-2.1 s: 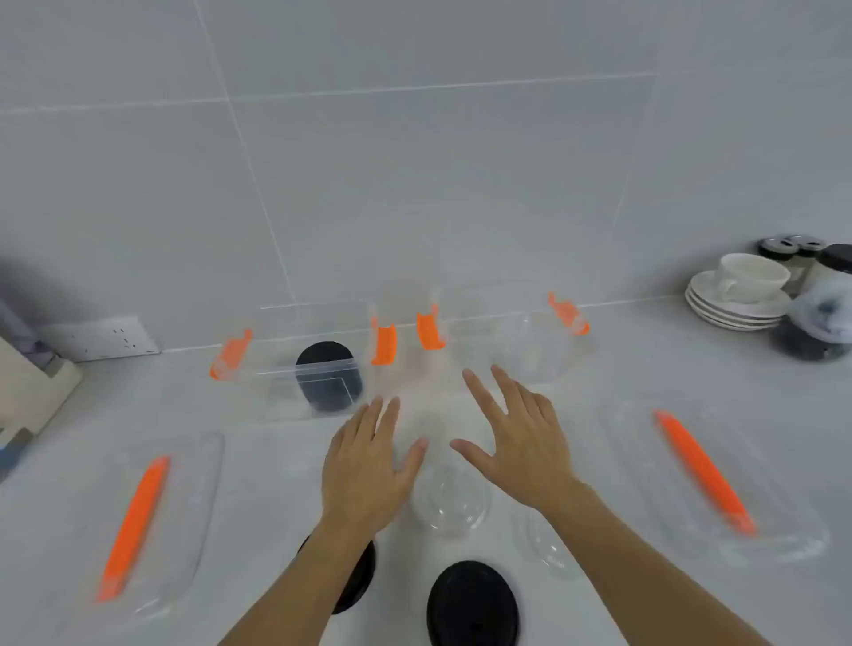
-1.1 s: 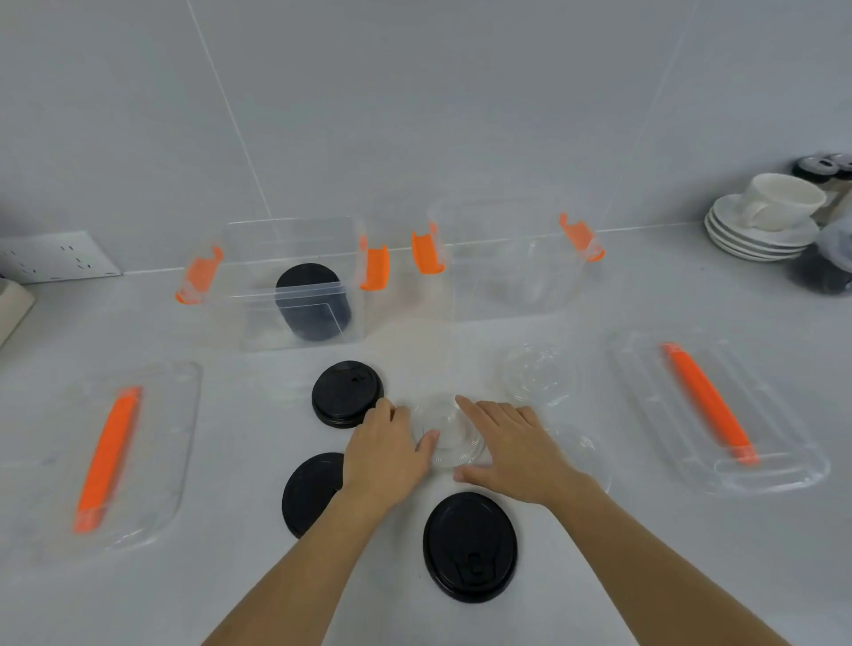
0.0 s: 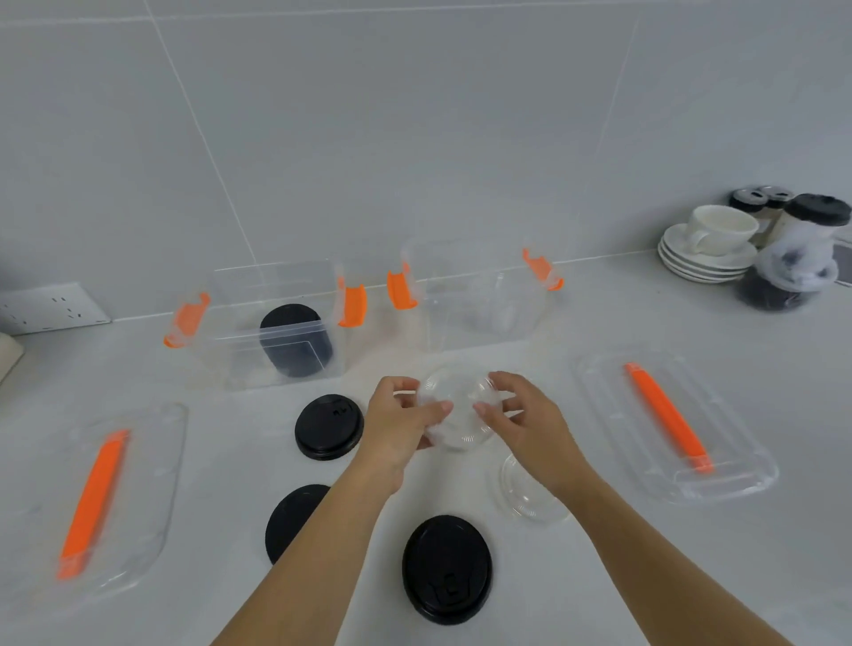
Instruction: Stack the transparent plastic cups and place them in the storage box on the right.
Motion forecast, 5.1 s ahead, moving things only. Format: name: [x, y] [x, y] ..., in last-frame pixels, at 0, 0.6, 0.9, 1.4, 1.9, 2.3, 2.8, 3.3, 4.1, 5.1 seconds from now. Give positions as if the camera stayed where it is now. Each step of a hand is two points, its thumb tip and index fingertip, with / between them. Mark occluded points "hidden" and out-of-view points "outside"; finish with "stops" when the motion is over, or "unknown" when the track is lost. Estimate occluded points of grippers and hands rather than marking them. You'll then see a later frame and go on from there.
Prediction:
clear plastic dome cup: [458, 406] [533, 437] [539, 456] [542, 474] [542, 479] [541, 470] [542, 407] [512, 370] [506, 387] [509, 377]
clear plastic dome cup: [534, 487] [534, 487] [534, 487] [534, 487] [543, 484] [542, 475] [543, 410] [513, 372] [507, 390] [509, 379]
left hand: [449, 401]/[425, 382] [510, 429]/[507, 422] [504, 457]/[522, 453] [508, 470]/[520, 464] [514, 494]/[527, 472] [521, 483]/[515, 443] [520, 415]/[511, 398] [492, 379]/[490, 377] [490, 382]/[489, 394] [500, 380]/[491, 381]
right hand: [474, 401]/[481, 373] [553, 426]/[558, 406] [560, 448]/[563, 429] [564, 467]/[569, 450] [563, 469]/[566, 466] [566, 463]/[563, 460] [569, 399]/[562, 405] [536, 363]/[536, 378] [520, 384]/[531, 407] [519, 376]/[530, 376]

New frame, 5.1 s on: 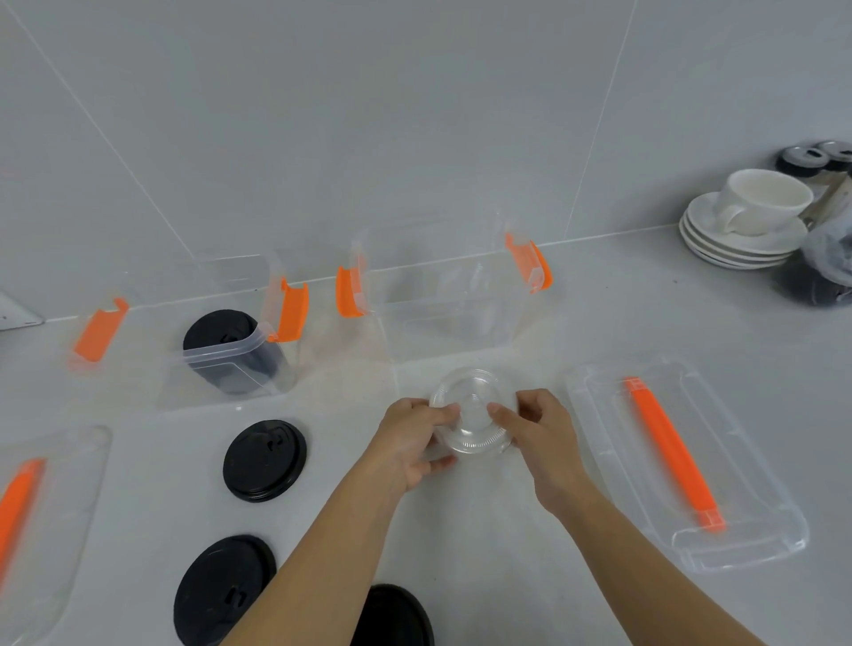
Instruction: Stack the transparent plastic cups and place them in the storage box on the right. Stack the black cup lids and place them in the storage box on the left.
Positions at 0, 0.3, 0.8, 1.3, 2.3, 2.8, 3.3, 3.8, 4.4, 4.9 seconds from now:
clear plastic dome cup: [473, 409] [467, 367] [466, 216] [463, 241] [469, 281] stops
clear plastic dome cup: [473, 413] [467, 371] [467, 220] [464, 244] [469, 284] stops
clear plastic dome cup: [473, 417] [467, 375] [466, 225] [464, 248] [469, 287] stops
left hand: [463, 411]/[455, 408] [452, 363]/[435, 366] [457, 209]/[438, 221] [458, 228]/[447, 234] [459, 251]/[446, 270] [398, 197]/[384, 203] [185, 307]/[134, 237] [206, 575]/[161, 477] [360, 645]/[323, 559] outside/[351, 593]
right hand: [487, 406]/[503, 404] [484, 362]/[506, 350] [487, 202]/[506, 199] [474, 224]/[493, 215] [491, 241]/[499, 242] [454, 192]/[467, 179] [316, 289]/[347, 190] [284, 554]/[321, 418] outside/[386, 562] outside/[385, 572]

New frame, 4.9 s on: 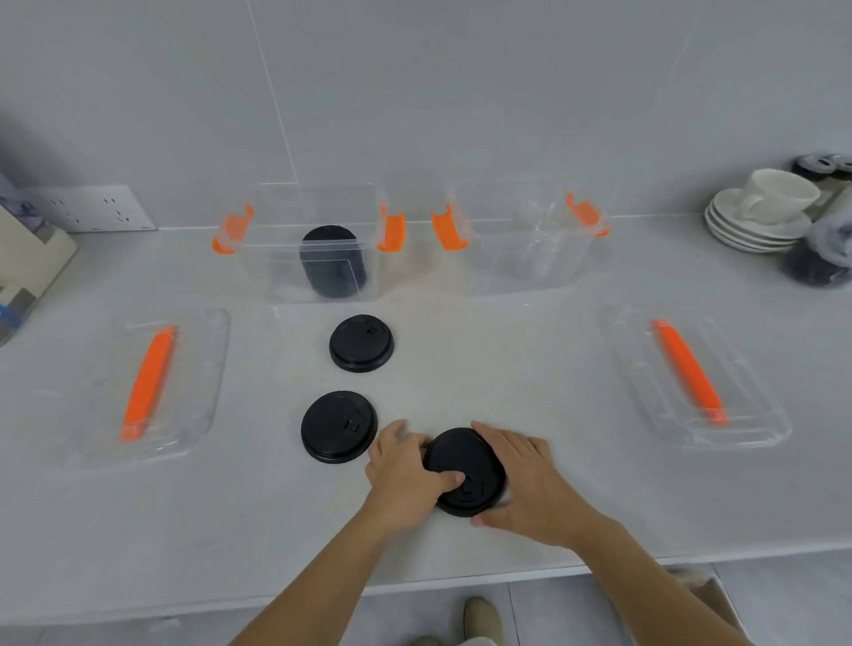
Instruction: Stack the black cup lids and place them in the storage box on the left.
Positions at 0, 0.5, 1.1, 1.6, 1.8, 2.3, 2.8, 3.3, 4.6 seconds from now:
black cup lid: [463, 470] [416, 395] [334, 402] [331, 419] [331, 423] [330, 424] [337, 337] [357, 322] [377, 301]
black cup lid: [338, 426] [338, 426] [338, 426] [338, 426] [338, 426] [334, 433] [340, 347] [359, 332] [377, 312]
black cup lid: [361, 342] [361, 342] [361, 342] [361, 342] [361, 342] [361, 342] [361, 342] [361, 342] [378, 316]
left hand: [461, 470]/[435, 440] [412, 397]/[387, 366] [330, 405]/[321, 389] [330, 424]/[317, 408] [325, 421]/[299, 408] [329, 436]/[328, 422] [337, 340]/[314, 325] [355, 321]/[340, 318] [369, 303]/[356, 303]
right hand: [466, 517]/[469, 419] [417, 447]/[424, 348] [333, 427]/[341, 359] [335, 445]/[340, 377] [330, 433]/[348, 374] [334, 433]/[334, 384] [347, 347]/[352, 299] [360, 327]/[368, 297] [373, 309]/[377, 273]

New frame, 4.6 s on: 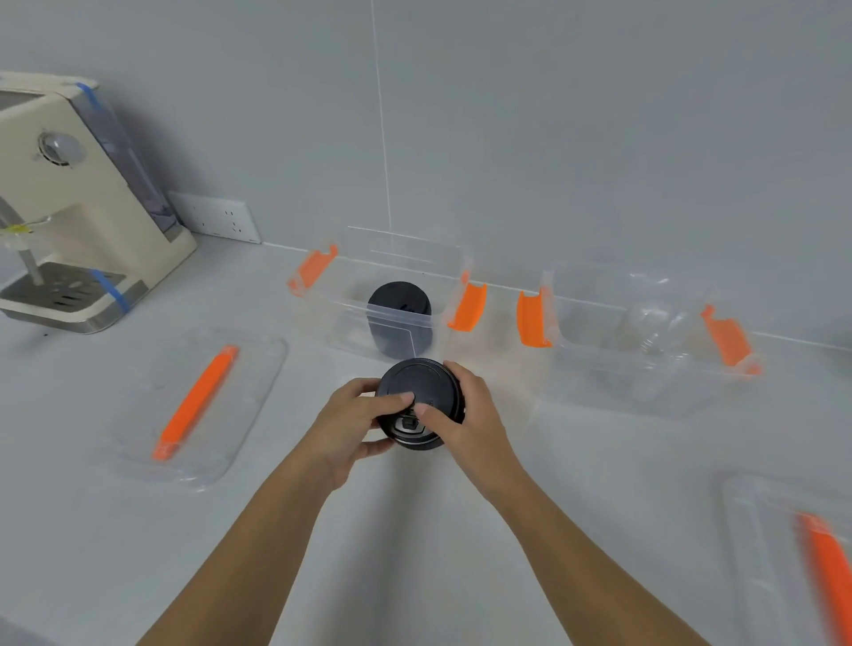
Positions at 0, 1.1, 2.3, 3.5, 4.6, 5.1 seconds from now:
black cup lid: [419, 400] [380, 220] [390, 276] [398, 284] stops
black cup lid: [419, 405] [379, 226] [389, 281] [396, 289] stops
black cup lid: [419, 410] [382, 236] [391, 291] stops
left hand: [412, 396]/[402, 385] [383, 221]/[381, 219] [389, 292]/[391, 295] [403, 242]/[400, 280] [387, 237]/[404, 288] [379, 219]/[381, 256]
right hand: [415, 405]/[431, 361] [385, 230]/[406, 204] [386, 288]/[410, 286] [422, 262]/[404, 285] [412, 254]/[398, 281] [416, 221]/[442, 247]

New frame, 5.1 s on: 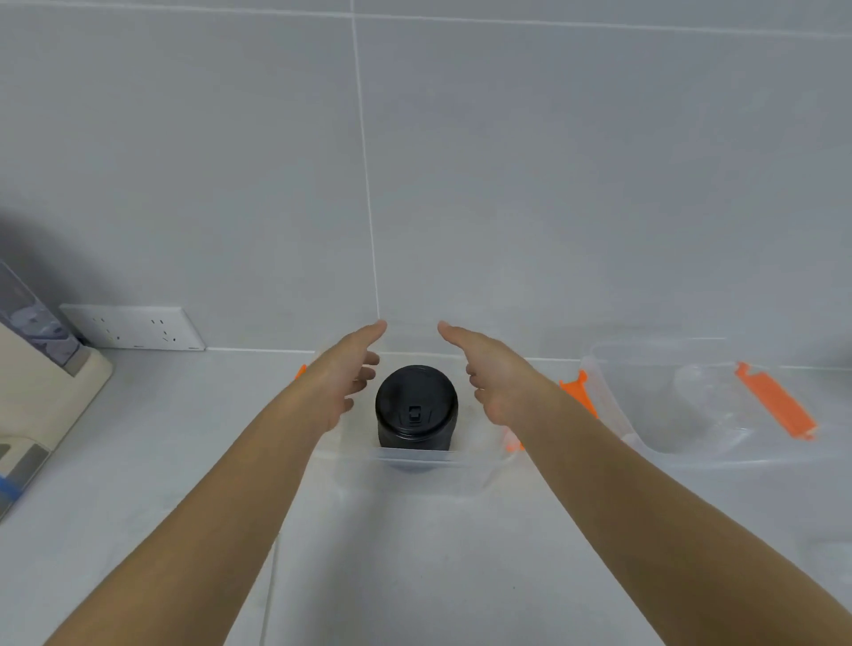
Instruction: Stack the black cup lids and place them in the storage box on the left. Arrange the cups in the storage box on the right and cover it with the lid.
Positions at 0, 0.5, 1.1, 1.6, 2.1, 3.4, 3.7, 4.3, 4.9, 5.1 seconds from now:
clear plastic dome cup: [704, 392] [704, 392] [704, 392] [704, 392] [708, 403] [684, 407] [686, 410] [693, 409] [691, 402] [690, 400]
clear plastic dome cup: [704, 396] [704, 396] [704, 396] [704, 396] [708, 406] [684, 411] [686, 413] [694, 413] [692, 406] [691, 404]
clear plastic dome cup: [704, 400] [704, 400] [704, 400] [704, 400] [710, 410] [685, 414] [687, 417] [695, 416] [693, 409] [692, 408]
left hand: [388, 326]/[387, 363] [520, 245]/[461, 201] [745, 340]/[671, 280] [724, 357]/[650, 326] [685, 352]/[636, 383] [677, 383]/[642, 401] [672, 414]/[639, 409] [684, 376]/[643, 401] [653, 354]/[662, 400] [651, 354]/[654, 400]
right hand: [435, 324]/[456, 339] [659, 237]/[711, 179] outside [756, 369]/[752, 326] [701, 376]/[704, 366] [694, 398]/[679, 398] [696, 399]/[671, 390] [684, 372]/[680, 400] [687, 353]/[667, 393] [689, 351]/[669, 388]

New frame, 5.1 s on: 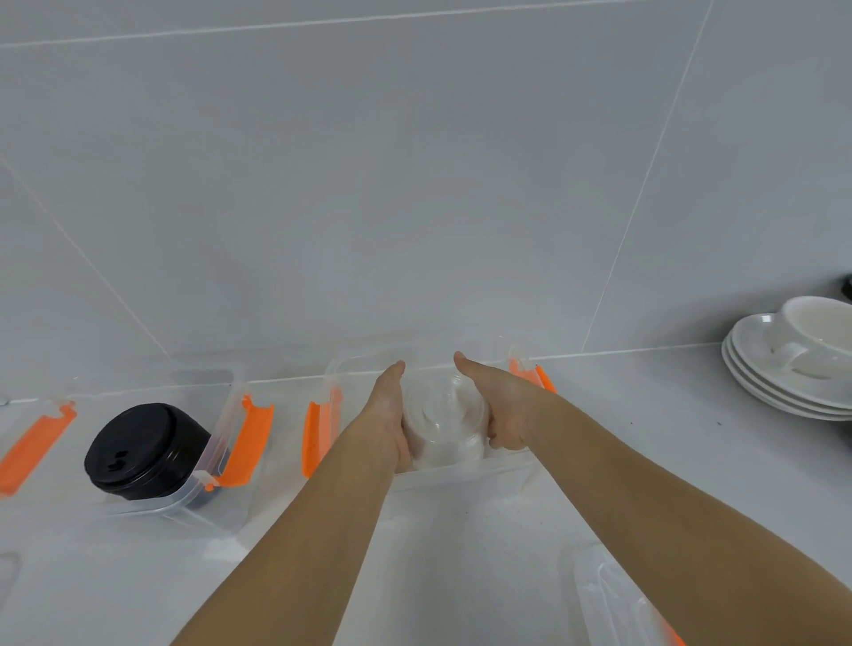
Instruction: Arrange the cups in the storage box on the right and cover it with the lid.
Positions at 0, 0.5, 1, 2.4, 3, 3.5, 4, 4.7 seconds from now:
clear plastic dome cup: [445, 408] [445, 430] stops
clear plastic dome cup: [445, 412] [444, 435] stops
clear plastic dome cup: [445, 416] [444, 439] stops
clear box lid with orange handle: [635, 610] [635, 610] [635, 610] outside [484, 459] [435, 430] [428, 356] [426, 372]
left hand: [411, 361]/[435, 408] [416, 325]/[396, 341] [561, 441]/[488, 342] [606, 603]/[584, 566] [399, 458]/[364, 465] [254, 426]/[278, 423] [329, 350]/[311, 361] [350, 403]/[334, 397]
right hand: [448, 355]/[463, 392] [466, 311]/[494, 317] [656, 425]/[673, 322] [728, 620]/[746, 558] [661, 498]/[670, 457] [565, 448]/[583, 409] [528, 347]/[535, 323] [525, 358]/[517, 348]

